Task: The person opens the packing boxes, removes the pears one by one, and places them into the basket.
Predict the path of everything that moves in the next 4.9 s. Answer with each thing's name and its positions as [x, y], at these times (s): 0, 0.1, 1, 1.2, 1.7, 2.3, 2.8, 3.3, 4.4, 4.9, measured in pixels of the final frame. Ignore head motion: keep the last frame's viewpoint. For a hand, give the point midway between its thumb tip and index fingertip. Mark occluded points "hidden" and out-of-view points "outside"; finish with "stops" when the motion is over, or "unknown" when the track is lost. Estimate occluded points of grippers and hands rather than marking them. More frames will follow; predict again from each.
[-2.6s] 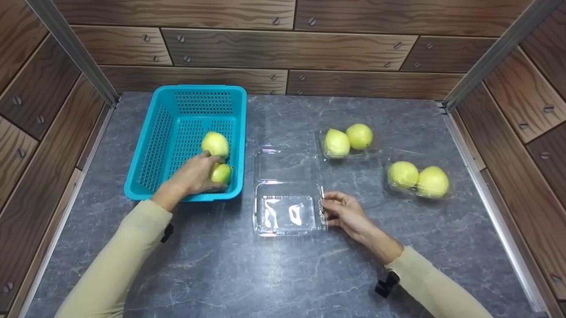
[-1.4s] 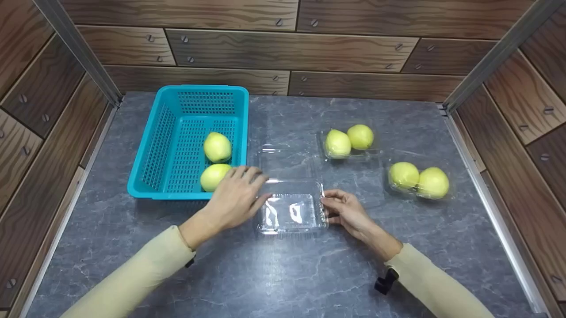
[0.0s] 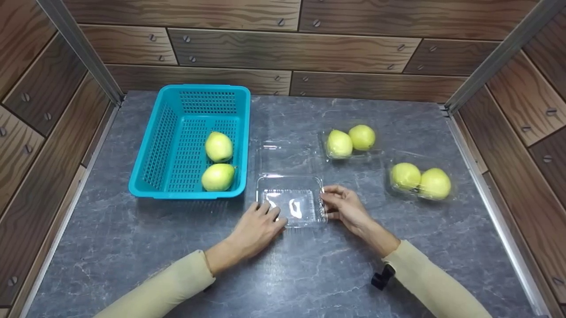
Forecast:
empty clear plastic clamshell box: [290, 180] [289, 179] [288, 170] [288, 168] [288, 161] [287, 151] [286, 143] [285, 136] [285, 129] [285, 126]
left hand: [289, 226] [288, 225] [290, 214] [289, 212] [290, 202] [287, 189] [287, 178] [286, 171] [298, 171] [282, 174]
right hand: [328, 198] [328, 197] [323, 202] [319, 207] [317, 205] [316, 192] [314, 181] [313, 172] [315, 162] [335, 161]

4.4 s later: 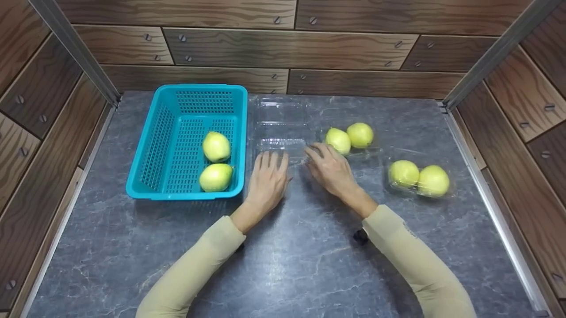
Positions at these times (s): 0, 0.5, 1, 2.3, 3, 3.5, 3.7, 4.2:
clear plastic clamshell box with pears: [348, 139] [348, 139] [348, 139] [347, 142] [345, 154] [343, 165] [342, 169] [339, 178]
yellow-green pear: [337, 140] [337, 140] [337, 140] [336, 145] [332, 158] [331, 168] [329, 172] [325, 182]
left hand: [296, 170] [280, 174] [252, 184] [243, 196] stops
right hand: [314, 161] [333, 160] [349, 158] [355, 157] [352, 171] [349, 181] [349, 186] [345, 196]

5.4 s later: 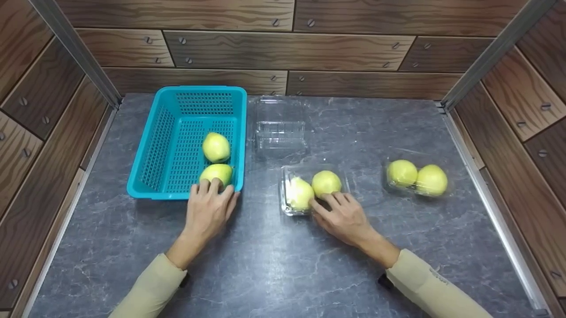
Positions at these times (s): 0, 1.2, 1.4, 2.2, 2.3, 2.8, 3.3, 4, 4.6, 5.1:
clear plastic clamshell box with pears: [313, 189] [298, 191] [299, 191] [300, 192] [300, 192] [300, 192] [301, 191] [298, 191] stops
yellow-green pear: [299, 193] [284, 195] [284, 195] [285, 196] [285, 196] [286, 194] [287, 194] [284, 191] [281, 188] [279, 190]
left hand: [243, 195] [243, 195] [243, 195] [290, 204] [297, 207] [309, 212] [307, 211] [301, 208] [296, 207] [287, 204]
right hand: [320, 208] [303, 212] [303, 212] [335, 194] [337, 193] [341, 190] [339, 191] [337, 197] [334, 202] [343, 199]

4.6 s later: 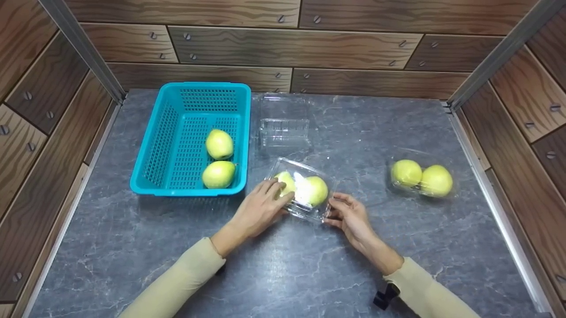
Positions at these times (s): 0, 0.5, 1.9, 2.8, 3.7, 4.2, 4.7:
left hand: [299, 205] [290, 202] [287, 211] [295, 214] [295, 214] [295, 213] [292, 217]
right hand: [337, 201] [346, 198] [339, 205] [333, 216] [328, 225] [328, 224] [336, 209]

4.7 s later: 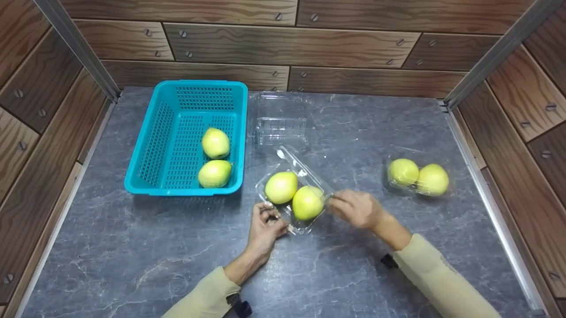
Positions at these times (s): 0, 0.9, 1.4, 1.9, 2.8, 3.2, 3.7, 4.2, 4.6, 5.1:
yellow-green pear: [281, 187] [280, 190] [280, 191] [280, 191] [283, 202] [283, 201] [283, 201] [283, 205] [286, 214] [283, 223]
left hand: [289, 217] [276, 203] [271, 189] [272, 191] [276, 210] [272, 198] [277, 189] [278, 196] [279, 208] [275, 218]
right hand: [333, 208] [342, 201] [345, 199] [347, 196] [352, 179] [353, 175] [353, 169] [349, 165] [343, 161] [336, 165]

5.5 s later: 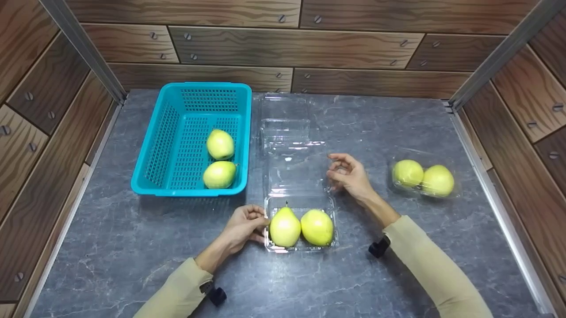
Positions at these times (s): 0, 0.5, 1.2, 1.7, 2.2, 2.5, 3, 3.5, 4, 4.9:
left hand: [277, 222] [277, 226] [277, 222] [277, 222] [278, 222] [277, 219] [279, 216] [291, 224] [296, 233] [302, 234]
right hand: [335, 170] [332, 176] [333, 180] [337, 198] [338, 210] stops

